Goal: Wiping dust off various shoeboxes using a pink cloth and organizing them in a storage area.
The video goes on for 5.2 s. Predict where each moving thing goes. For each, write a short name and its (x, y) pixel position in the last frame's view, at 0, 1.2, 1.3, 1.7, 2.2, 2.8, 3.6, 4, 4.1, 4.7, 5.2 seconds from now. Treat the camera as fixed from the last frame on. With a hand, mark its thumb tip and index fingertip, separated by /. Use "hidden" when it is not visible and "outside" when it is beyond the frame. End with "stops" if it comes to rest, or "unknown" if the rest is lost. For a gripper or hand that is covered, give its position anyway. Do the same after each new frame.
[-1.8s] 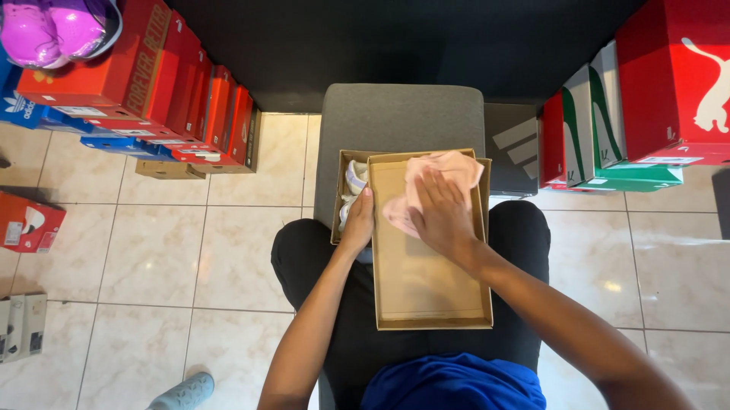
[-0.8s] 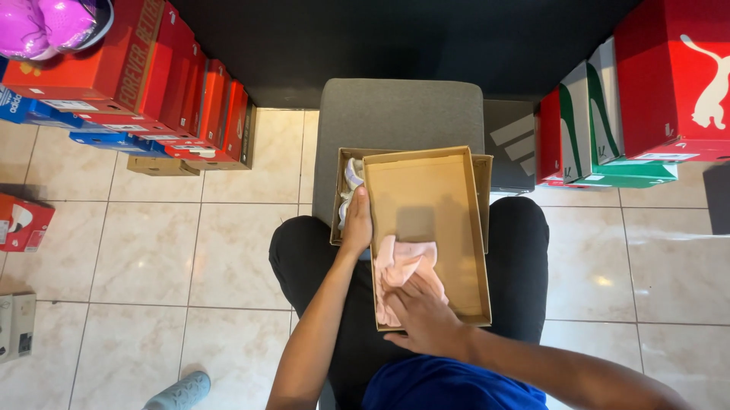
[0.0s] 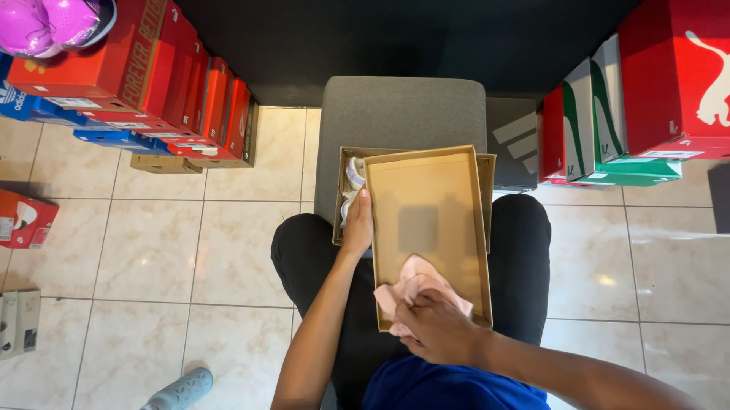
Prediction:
pink cloth: (420, 292) (466, 165) (462, 170) (414, 182) (421, 275) (428, 244) (409, 208) (428, 300) (429, 314) (564, 253) (562, 241)
brown Adidas shoebox lid: (428, 237) (429, 241) (429, 243) (429, 245) (426, 241) (429, 241) (425, 242) (428, 241) (429, 242) (250, 110) (409, 208)
left hand: (363, 190)/(373, 181) (368, 187)/(375, 179) (368, 187)/(374, 180) (364, 189)/(373, 180) (361, 190)/(373, 181) (363, 186)/(371, 178) (360, 191)/(369, 182) (361, 193)/(376, 184) (362, 194)/(378, 186) (281, 229)/(239, 197) (448, 251)/(453, 261)
right hand: (402, 338)/(400, 312) (429, 201)/(433, 170) (415, 203)/(417, 169) (372, 229)/(373, 188) (429, 310)/(382, 291) (410, 274)/(404, 233) (379, 234)/(378, 203) (410, 346)/(402, 318) (418, 345)/(411, 322) (595, 254)/(576, 249) (591, 235)/(572, 223)

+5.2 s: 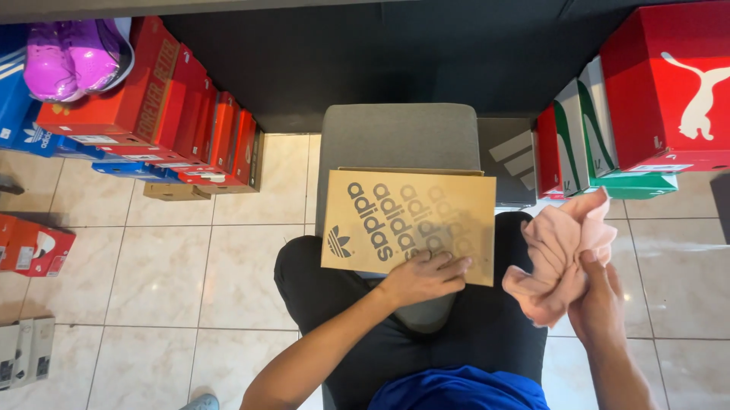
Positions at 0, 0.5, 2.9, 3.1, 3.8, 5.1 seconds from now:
pink cloth: (559, 257) (492, 217) outside outside (650, 5) outside
brown Adidas shoebox lid: (408, 225) (409, 216) (525, 57) outside outside outside
brown Adidas shoebox with sneakers: (411, 171) (409, 221) (521, 111) (562, 58) (548, 43) (551, 38)
left hand: (447, 268)/(451, 277) (359, 214)/(331, 188) (409, 81)/(415, 69) outside outside (486, 30)/outside
right hand: (586, 251)/(569, 239) (483, 232)/(504, 224) outside outside (627, 48)/outside (637, 45)/outside

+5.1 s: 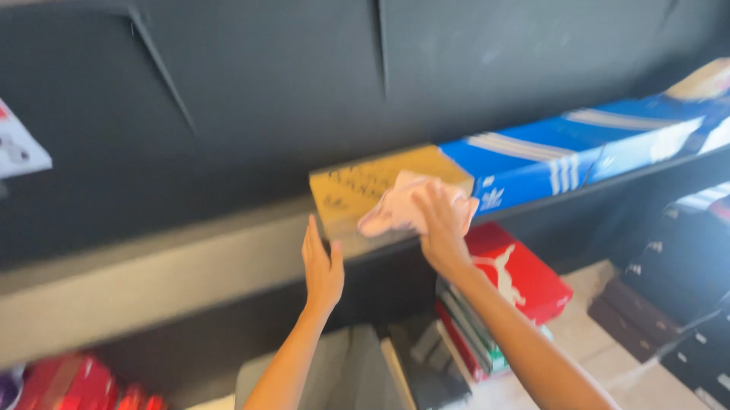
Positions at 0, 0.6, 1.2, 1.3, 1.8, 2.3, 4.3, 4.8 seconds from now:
pink cloth: (415, 205) (371, 352) (362, 375) (362, 375) (362, 375) (362, 375) outside outside
brown Adidas shoebox lid: (382, 188) (388, 179) (394, 171) stops
brown Adidas shoebox with sneakers: (382, 230) (398, 188) stops
black Adidas shoebox: (429, 362) (429, 362) (429, 362) (429, 362) (419, 273) (418, 285) (288, 359) (334, 379)
left hand: (334, 243)/(311, 218) (317, 377)/(305, 363) (307, 405)/(297, 388) (307, 407)/(295, 396) outside outside outside outside
right hand: (427, 223)/(415, 196) (431, 348)/(417, 335) (451, 377)/(444, 353) (450, 372)/(443, 350) (455, 372)/(445, 354) (460, 381)/(451, 364) (374, 331)/(374, 327) (431, 358)/(418, 355)

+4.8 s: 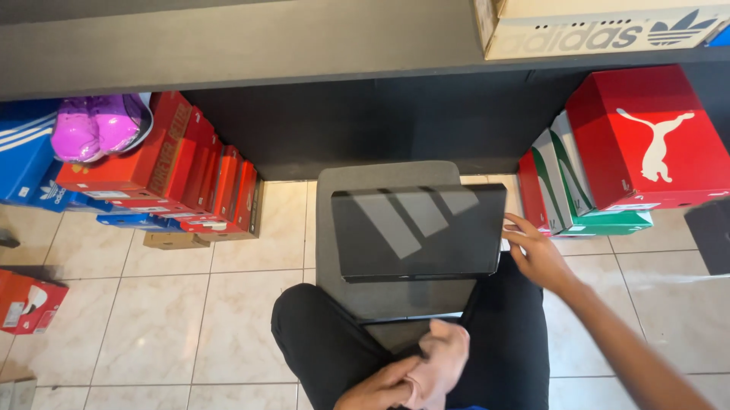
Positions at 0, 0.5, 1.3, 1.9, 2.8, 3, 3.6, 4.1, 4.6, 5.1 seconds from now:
pink cloth: (438, 364) (447, 382) (429, 376) (423, 371) (421, 241) (415, 237) (410, 218) (414, 242) (410, 220) (413, 248)
left hand: (417, 381)/(416, 372) (467, 367)/(465, 368) (406, 339)/(403, 342) (400, 375)/(390, 354) (373, 291)/(376, 273) (405, 251)/(406, 228) (395, 220)/(389, 190) (393, 244)/(382, 211) (400, 216)/(398, 187) (404, 252)/(402, 222)
right hand: (513, 245)/(499, 237) (478, 299)/(455, 291) (452, 352)/(444, 335) (464, 371)/(449, 334) (483, 239)/(481, 230) (430, 245)/(421, 227) (395, 221)/(389, 194) (436, 239)/(442, 208) (409, 220)/(408, 191) (414, 253)/(416, 222)

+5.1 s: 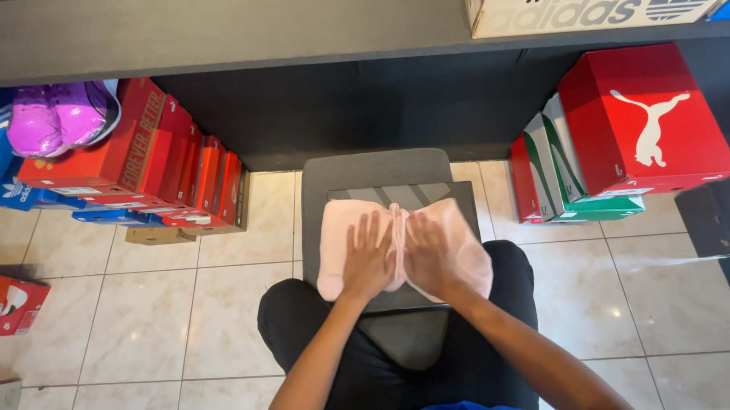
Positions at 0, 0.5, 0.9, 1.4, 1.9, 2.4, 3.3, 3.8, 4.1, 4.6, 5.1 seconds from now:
pink cloth: (401, 248) (395, 210) (395, 211) (395, 239) (399, 230) (399, 235) (406, 215) (398, 232) (382, 229) (356, 237) (393, 220)
black Adidas shoebox: (401, 241) (401, 241) (401, 241) (393, 255) (392, 252) (392, 225) (404, 227) stops
left hand: (393, 252)/(390, 221) (388, 191)/(380, 189) (351, 187)/(348, 204) (311, 231)/(317, 223) (324, 224)/(311, 217) (344, 268)/(311, 240) (377, 190)/(360, 169) (367, 222)/(347, 196) (327, 221)/(305, 200) (325, 210)/(329, 203) (359, 199)/(343, 175)
right hand: (404, 252)/(405, 220) (391, 192)/(395, 187) (412, 176)/(433, 196) (446, 216)/(465, 199) (451, 215)/(445, 220) (481, 223)/(503, 202) (437, 173)/(446, 185) (416, 226)/(431, 194) (360, 228)/(369, 193) (317, 252)/(304, 227) (373, 216)/(365, 187)

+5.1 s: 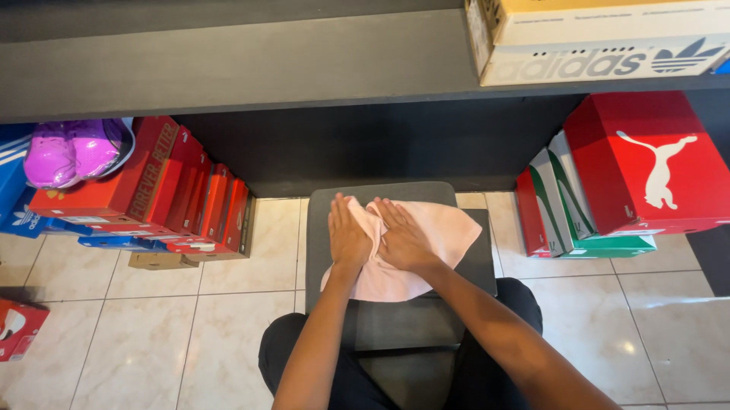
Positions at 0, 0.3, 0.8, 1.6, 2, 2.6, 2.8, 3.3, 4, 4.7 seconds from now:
pink cloth: (397, 246) (431, 245) (432, 265) (413, 253) (416, 265) (414, 276) (417, 278) (427, 273) (394, 252) (401, 295)
black Adidas shoebox: (416, 253) (416, 253) (416, 253) (416, 253) (416, 253) (416, 253) (416, 253) (416, 253) (416, 253) (405, 299)
left hand: (363, 224)/(348, 199) (415, 219)/(412, 194) (454, 248)/(455, 217) (396, 253)/(387, 220) (389, 260)/(389, 235) (384, 282)/(382, 250) (387, 285)/(376, 252) (383, 285)/(387, 260) (355, 271)/(348, 238) (359, 273)/(333, 262)
right hand: (376, 241)/(370, 212) (422, 236)/(421, 204) (450, 266)/(456, 231) (419, 247)/(421, 226) (429, 262)/(435, 238) (436, 291)/(441, 266) (437, 290)/(442, 268) (431, 299)/(434, 276) (366, 273)/(364, 250) (437, 326)/(441, 332)

